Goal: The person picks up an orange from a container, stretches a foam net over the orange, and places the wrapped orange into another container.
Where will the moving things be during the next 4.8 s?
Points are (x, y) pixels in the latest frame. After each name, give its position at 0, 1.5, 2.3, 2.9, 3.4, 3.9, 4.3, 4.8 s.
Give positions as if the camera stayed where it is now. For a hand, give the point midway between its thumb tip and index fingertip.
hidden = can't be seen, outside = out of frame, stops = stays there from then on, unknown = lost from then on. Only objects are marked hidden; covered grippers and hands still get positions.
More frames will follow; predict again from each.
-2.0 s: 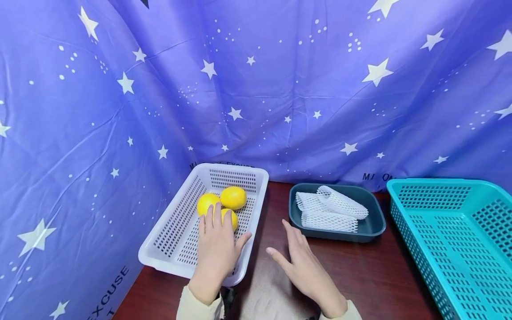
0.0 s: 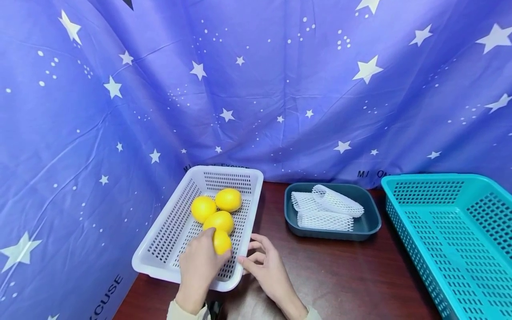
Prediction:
yellow orange: (218, 243) (270, 226) (297, 230) (302, 235) (307, 242) (309, 248) stops
left hand: (228, 243) (279, 221) (304, 228) (309, 235) (316, 242) (319, 251) stops
right hand: (250, 246) (285, 230) (310, 232) (313, 237) (319, 244) (322, 251) stops

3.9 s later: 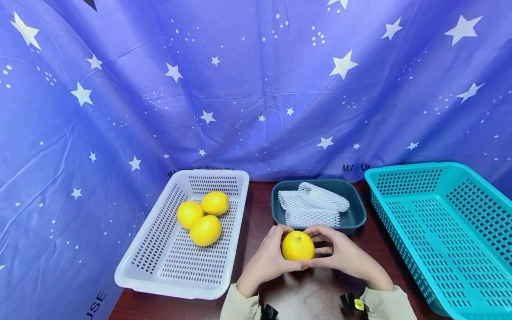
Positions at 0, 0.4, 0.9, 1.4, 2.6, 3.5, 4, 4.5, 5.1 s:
yellow orange: (298, 247) (299, 250) (300, 250) (300, 252) (299, 253) (303, 257) stops
white foam net sleeve: (324, 198) (324, 198) (324, 198) (324, 198) (320, 197) (323, 191) (335, 189) (345, 187) (340, 192)
left hand: (308, 249) (309, 251) (309, 252) (309, 252) (308, 253) (311, 259) (312, 259) (312, 260) (313, 249)
right hand: (311, 249) (312, 251) (313, 252) (325, 222) (328, 198) (336, 196) (349, 196) (360, 193) (353, 198)

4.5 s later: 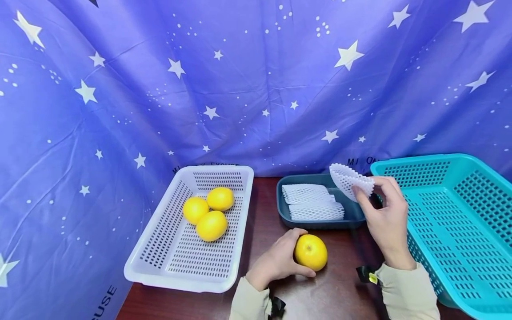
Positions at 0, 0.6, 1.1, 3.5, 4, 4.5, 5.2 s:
white foam net sleeve: (351, 181) (345, 186) (332, 194) (323, 225) (323, 228) (314, 228) (312, 226)
left hand: (318, 254) (318, 243) (314, 220) (311, 223) (313, 226) (307, 220) (302, 221)
right hand: (366, 187) (359, 192) (344, 198) (319, 208) unknown

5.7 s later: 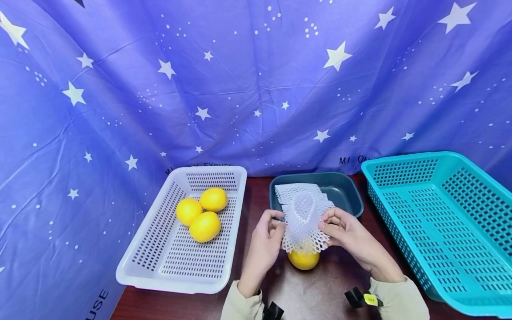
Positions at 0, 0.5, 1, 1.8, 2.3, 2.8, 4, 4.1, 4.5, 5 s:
white foam net sleeve: (305, 223) (304, 230) (302, 235) (303, 237) (306, 239) (304, 239) (304, 248) stops
left hand: (292, 221) (293, 230) (290, 234) (288, 240) (303, 252) (307, 253) (302, 262) (304, 259) (306, 254) (308, 255)
right hand: (327, 226) (325, 230) (324, 236) (326, 242) (326, 241) (321, 233) (318, 250) (317, 246) (313, 246) (313, 247)

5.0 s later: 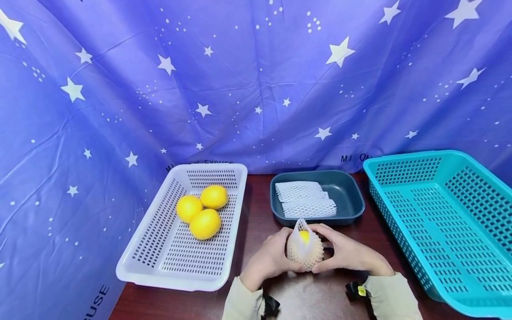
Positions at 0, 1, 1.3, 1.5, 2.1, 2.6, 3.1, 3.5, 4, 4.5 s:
yellow orange: (305, 249) (317, 228) (315, 227) (316, 227) (337, 226) (372, 229) (407, 228) (427, 222) (442, 200) (432, 178)
white foam net sleeve: (304, 245) (317, 225) (315, 224) (316, 225) (337, 222) (371, 226) (406, 225) (426, 219) (442, 198) (431, 178)
left hand: (308, 253) (316, 230) (314, 228) (316, 227) (336, 223) (366, 227) (395, 227) (410, 224) (414, 234) (416, 239)
right hand: (314, 246) (325, 224) (323, 222) (323, 222) (342, 218) (376, 219) (412, 221) (433, 215) (451, 193) (439, 175)

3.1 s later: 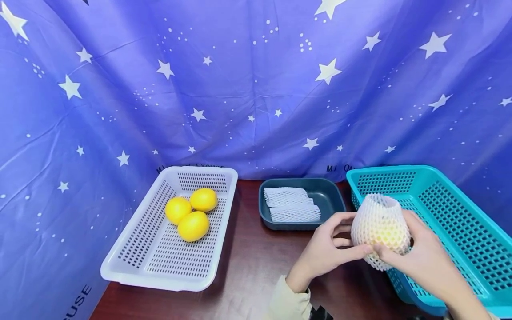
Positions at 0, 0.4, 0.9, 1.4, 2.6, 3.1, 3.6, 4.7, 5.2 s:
yellow orange: (382, 232) (399, 227) (414, 208) (406, 189) (378, 198) stops
white foam net sleeve: (381, 229) (398, 225) (414, 206) (405, 189) (377, 199) stops
left hand: (371, 231) (384, 229) (389, 239) (390, 244) (388, 243) (388, 243) (370, 233) (318, 228) (305, 227)
right hand: (387, 227) (405, 222) (421, 203) (412, 186) (388, 200) (393, 199) (390, 197) (335, 221) (326, 221)

